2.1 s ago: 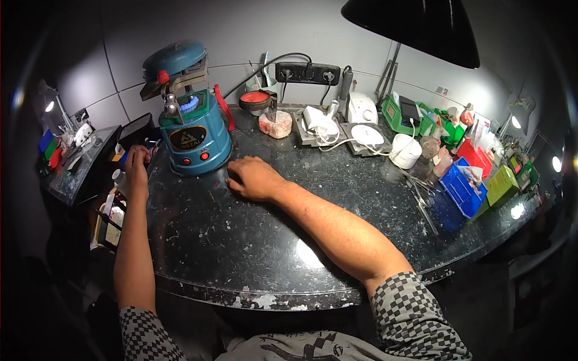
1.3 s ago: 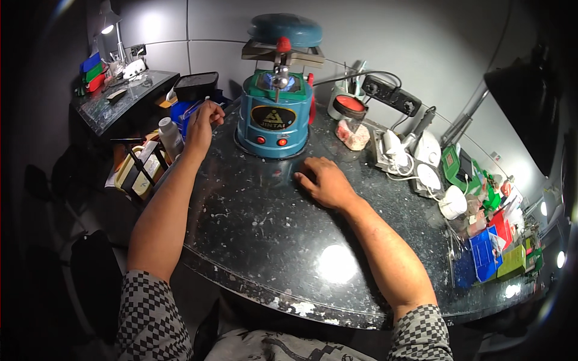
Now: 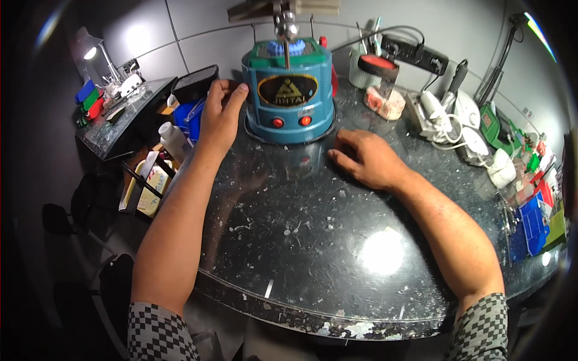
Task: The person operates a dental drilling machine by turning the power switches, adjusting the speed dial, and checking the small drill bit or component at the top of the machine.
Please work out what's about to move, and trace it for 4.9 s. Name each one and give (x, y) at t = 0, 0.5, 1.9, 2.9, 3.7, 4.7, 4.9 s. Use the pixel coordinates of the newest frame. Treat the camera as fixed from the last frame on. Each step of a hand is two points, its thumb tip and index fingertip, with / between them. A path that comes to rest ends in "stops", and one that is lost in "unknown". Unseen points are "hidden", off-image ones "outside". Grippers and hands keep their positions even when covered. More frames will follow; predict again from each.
left hand: (242, 87)/(240, 88) (289, 126)/(251, 75) (264, 121)/(236, 81) (287, 128)/(243, 80) (283, 129)/(251, 78) (279, 127)/(257, 84) (282, 128)/(254, 83)
right hand: (336, 156)/(344, 150) (337, 155)/(341, 147) (323, 154)/(326, 147) (334, 155)/(335, 143) (329, 136)/(340, 134) (327, 130)/(332, 128) (329, 130)/(335, 127)

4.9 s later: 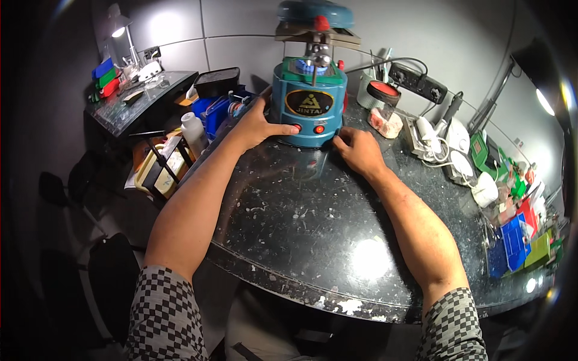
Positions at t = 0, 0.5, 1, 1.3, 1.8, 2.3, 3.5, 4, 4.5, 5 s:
right hand: (334, 139)/(338, 138) (335, 137)/(339, 137) (330, 135)/(337, 140) (333, 127)/(340, 126) (324, 135)/(323, 125) (330, 133)/(327, 121) (332, 135)/(331, 106) (332, 132)/(337, 113) (332, 135)/(337, 94) (334, 135)/(340, 93)

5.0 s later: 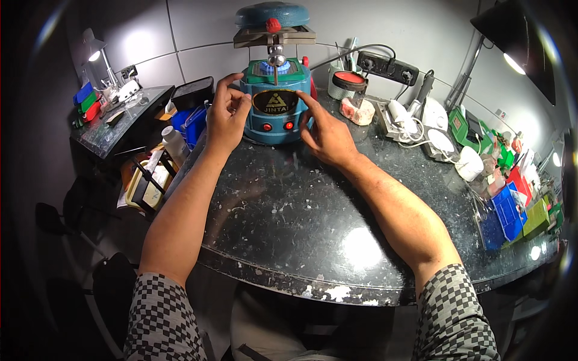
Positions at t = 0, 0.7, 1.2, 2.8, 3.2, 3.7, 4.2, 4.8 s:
left hand: (249, 96)/(241, 75) (259, 104)/(260, 87) (249, 98)/(226, 80) (263, 120)/(243, 91) (264, 120)/(244, 92) (260, 110)/(245, 92) (262, 109)/(237, 85) (220, 90)/(229, 90)
right hand: (306, 129)/(305, 88) (308, 129)/(308, 89) (306, 130)/(306, 90) (302, 130)/(308, 120) (305, 123)/(316, 99) (305, 126)/(316, 86) (309, 121)/(321, 85) (308, 122)/(313, 92)

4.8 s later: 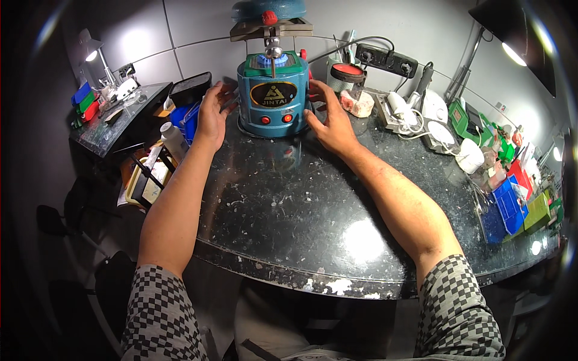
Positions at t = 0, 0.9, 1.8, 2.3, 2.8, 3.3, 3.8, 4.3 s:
left hand: (217, 85)/(226, 85) (235, 91)/(235, 86) (269, 127)/(245, 89) stops
right hand: (306, 114)/(311, 84) (311, 110)/(311, 89) (304, 117)/(310, 113) (303, 114)/(314, 95) stops

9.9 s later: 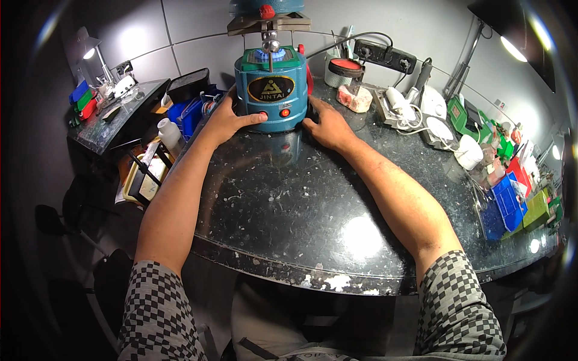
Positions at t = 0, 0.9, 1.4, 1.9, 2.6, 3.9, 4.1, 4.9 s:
left hand: (265, 117)/(246, 88) (256, 118)/(241, 92) (240, 107)/(237, 97) (236, 104)/(233, 96) (207, 97)/(209, 93) (215, 90)/(217, 90) (201, 92)/(202, 93) (205, 91)/(207, 91)

